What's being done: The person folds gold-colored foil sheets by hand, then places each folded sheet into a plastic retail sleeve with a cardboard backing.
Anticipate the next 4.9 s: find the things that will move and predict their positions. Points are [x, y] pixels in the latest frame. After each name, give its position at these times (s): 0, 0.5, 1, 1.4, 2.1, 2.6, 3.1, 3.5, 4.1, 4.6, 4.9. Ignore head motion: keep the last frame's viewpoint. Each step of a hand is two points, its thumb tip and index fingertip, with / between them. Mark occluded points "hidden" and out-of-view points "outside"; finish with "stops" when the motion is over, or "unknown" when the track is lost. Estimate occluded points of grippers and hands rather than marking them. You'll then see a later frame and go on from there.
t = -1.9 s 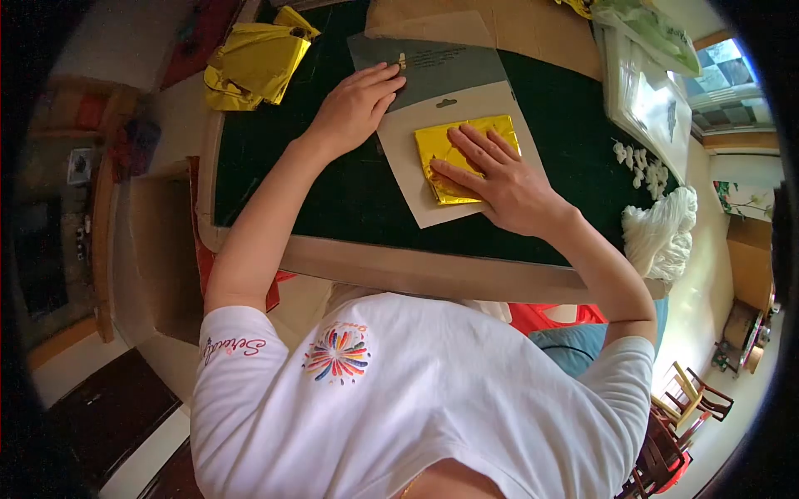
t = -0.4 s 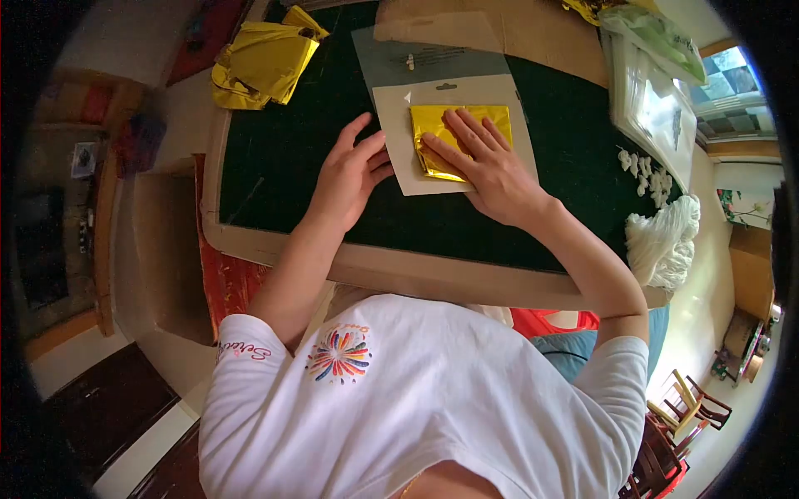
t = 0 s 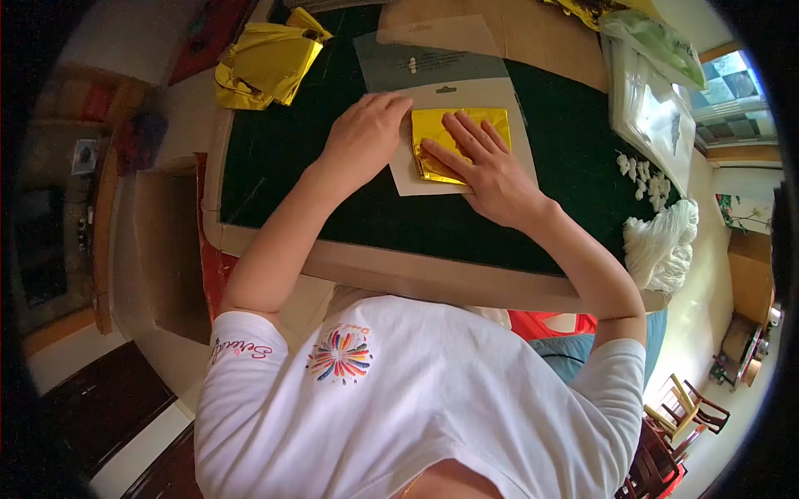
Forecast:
folded gold foil sheet: [462, 145] [461, 145] [464, 153] [463, 157] [469, 169] [469, 151] [452, 146] [461, 141] [452, 138] [450, 135] [448, 133]
cardboard backing card: [454, 135] [457, 137] [458, 144] [459, 147] [464, 160] [467, 141] [448, 137] [453, 131] [450, 130] stops
clear plastic sleeve with printed warning: [434, 69] [434, 69] [434, 70] [435, 70] [435, 78] [448, 73] [438, 80] [448, 104] stops
left hand: [394, 124]/[401, 101] [399, 122]/[409, 99] [399, 121]/[410, 98] [406, 116]/[407, 102] [471, 115]/[486, 101] [415, 68]/[406, 39] [422, 130]/[437, 118] [437, 151]/[448, 132] [441, 170]/[450, 146] [422, 147]/[425, 134] [435, 157]/[434, 139]
right hand: [460, 173]/[425, 142] [457, 173]/[424, 145] [462, 181]/[426, 153] [463, 187]/[427, 160] [469, 203]/[431, 174] [477, 181]/[437, 147] [466, 183]/[428, 139] [464, 173]/[430, 134] [454, 169]/[420, 128] unknown

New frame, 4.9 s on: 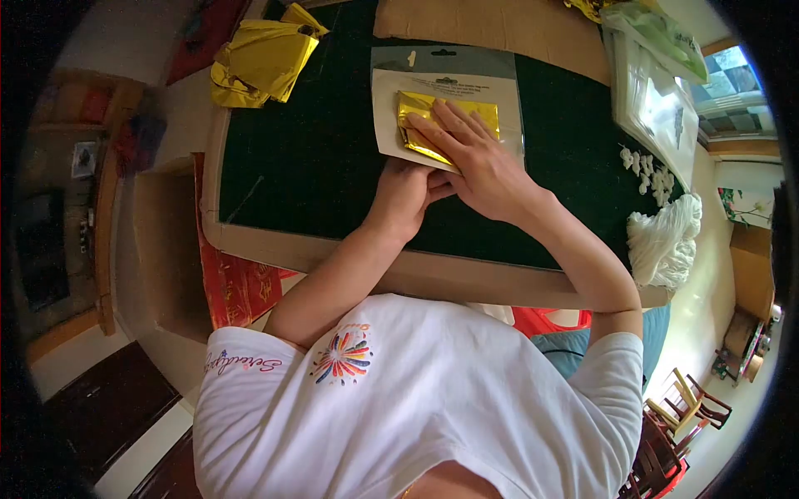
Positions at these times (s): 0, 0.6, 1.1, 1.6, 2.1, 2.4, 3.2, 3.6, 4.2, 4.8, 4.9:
folded gold foil sheet: [448, 127] [451, 126] [448, 124] [451, 135] [449, 137] [449, 137] [450, 128] [453, 126] [445, 117] [442, 105] [445, 102]
cardboard backing card: [447, 119] [448, 117] [445, 117] [438, 120] [439, 118] [437, 118] [436, 112] [439, 113] [432, 108] [433, 106] [438, 102]
clear plastic sleeve with printed warning: [446, 99] [447, 100] [443, 104] [437, 109] [437, 108] [434, 108] [435, 104] [437, 107] [431, 107] [434, 104] [439, 102]
left hand: [436, 152]/[434, 133] [443, 167]/[450, 151] [426, 183]/[442, 135] [422, 183]/[415, 128] [418, 177]/[414, 131] [418, 176]/[415, 130] [470, 174]/[480, 128] [470, 171]/[482, 124] [464, 157]/[474, 115] [467, 155]/[474, 113] [466, 152]/[471, 110]
right hand: [450, 161]/[414, 117] [447, 162]/[415, 116] [439, 159]/[414, 115] [438, 178]/[423, 128] [443, 166]/[428, 133] [483, 196]/[469, 165] [525, 127]/[525, 122] [517, 130]/[516, 142] [521, 133]/[513, 136] [513, 143]/[510, 147] [511, 147]/[508, 152]

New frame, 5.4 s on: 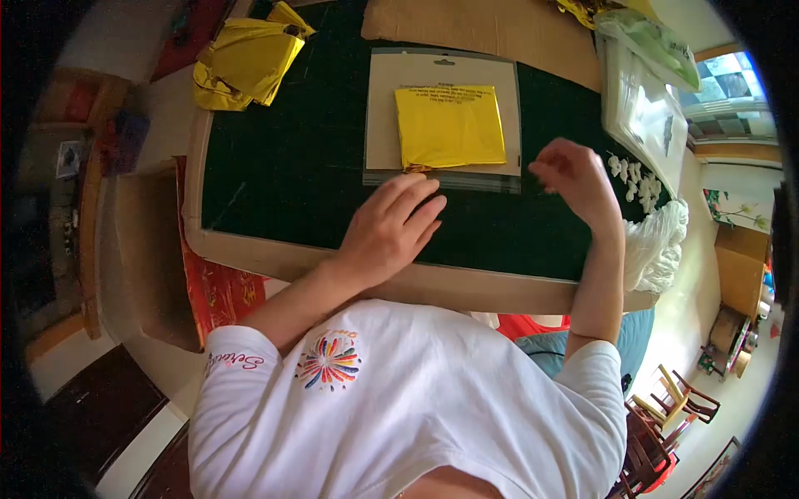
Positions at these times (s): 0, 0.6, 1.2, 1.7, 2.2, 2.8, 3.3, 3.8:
small cream-colored scrap: [401, 59] [401, 59] [401, 59] [401, 59] [403, 57] [371, 66] stops
left hand: [432, 223]/[443, 193] [409, 222]/[416, 197] [399, 224]/[405, 202] [420, 244]/[429, 214] [421, 248]/[433, 223] stops
right hand: [528, 178]/[530, 176] [436, 160]/[443, 151] [506, 149]/[507, 136] [440, 59]/[437, 46] [404, 45]/[415, 40] [400, 80]/[414, 71] [455, 85]/[457, 59] [455, 191]/[457, 185]

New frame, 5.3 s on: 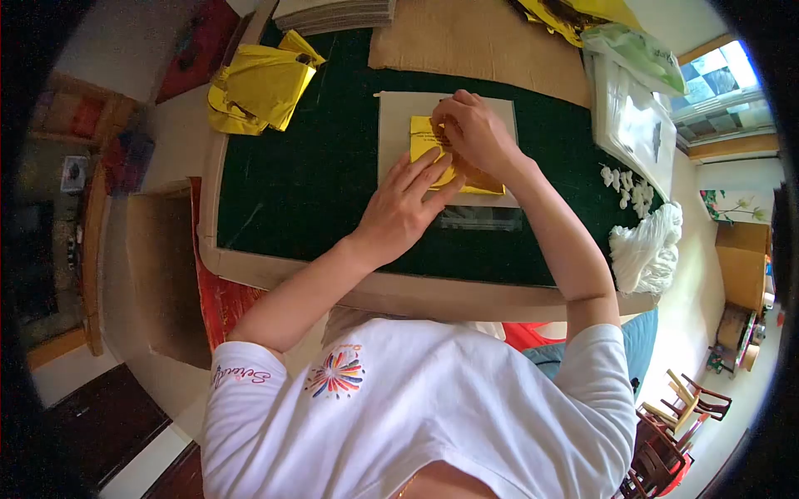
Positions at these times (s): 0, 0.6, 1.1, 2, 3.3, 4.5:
small white string bundle: hidden [607, 171] [514, 202] [469, 197] [470, 193] hidden
left hand: [436, 202]/[455, 181] [445, 202]/[456, 180] [445, 192]/[458, 175] stops
right hand: [449, 117]/[441, 116] [611, 160]/[615, 158] [529, 209]/[530, 204] [481, 242]/[472, 203] [482, 225]/[479, 187] [469, 226]/[463, 185]

